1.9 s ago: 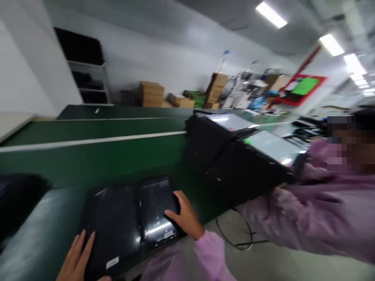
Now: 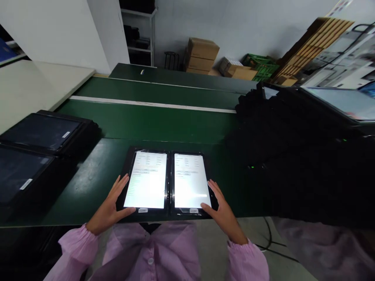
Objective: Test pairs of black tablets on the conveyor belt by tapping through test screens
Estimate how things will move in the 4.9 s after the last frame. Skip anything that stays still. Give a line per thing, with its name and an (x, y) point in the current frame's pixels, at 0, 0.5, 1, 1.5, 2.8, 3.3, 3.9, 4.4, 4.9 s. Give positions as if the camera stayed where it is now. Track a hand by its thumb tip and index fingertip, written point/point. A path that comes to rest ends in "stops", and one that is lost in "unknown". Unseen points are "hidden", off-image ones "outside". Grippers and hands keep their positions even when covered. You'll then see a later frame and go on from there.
right hand: (201, 200)/(207, 181) (198, 188)/(207, 171) (200, 188)/(208, 176) (200, 188)/(209, 179) (203, 183)/(206, 173) (204, 179)/(206, 168) (206, 180)/(206, 172) (207, 177)/(207, 169) (206, 165)/(206, 158)

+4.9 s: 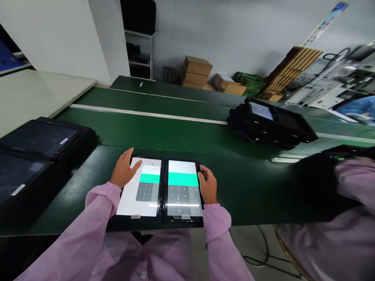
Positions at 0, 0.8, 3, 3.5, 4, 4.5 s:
left hand: (140, 161)/(134, 149) (137, 164)/(135, 151) (125, 171)/(132, 162) (128, 165)/(134, 158) (131, 160)/(134, 153) (186, 186)/(196, 180)
right hand: (200, 173)/(200, 167) (200, 175)/(199, 170) (198, 179)/(197, 175) (199, 178)/(198, 173) (198, 174)/(198, 168) (196, 177)/(197, 167)

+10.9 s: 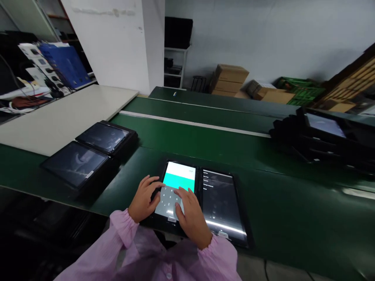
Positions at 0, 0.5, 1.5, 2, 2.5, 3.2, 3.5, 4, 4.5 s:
left hand: (157, 193)/(165, 186) (159, 183)/(163, 172) (168, 153)/(169, 150) unknown
right hand: (179, 204)/(173, 191) (186, 195)/(183, 183) (243, 177)/(240, 172) (239, 172)/(240, 164) (244, 180)/(240, 174) (241, 184)/(238, 179) stops

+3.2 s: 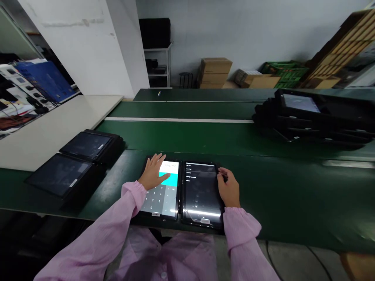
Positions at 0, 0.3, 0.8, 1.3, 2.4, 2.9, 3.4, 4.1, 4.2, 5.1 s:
left hand: (169, 174)/(166, 156) (165, 169)/(162, 154) (169, 179)/(165, 158) (174, 187)/(170, 162) (150, 158)/(153, 152) (180, 194)/(183, 175) (176, 185)/(178, 166) (143, 211)/(135, 186) (140, 209)/(133, 186) (142, 160)/(146, 156)

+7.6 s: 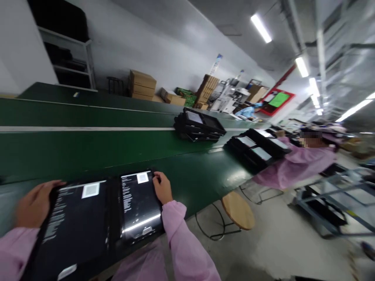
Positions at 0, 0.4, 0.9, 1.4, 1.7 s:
black tray holding two tablets: (114, 215) (114, 223) stops
left hand: (58, 183)/(66, 180) (43, 216)/(52, 205) (40, 232)/(48, 219) (45, 247)/(48, 223) (47, 245)/(48, 223)
right hand: (157, 176)/(155, 173) (163, 190)/(163, 184) (162, 198)/(162, 191) (162, 202)/(160, 196) (157, 203)/(160, 196)

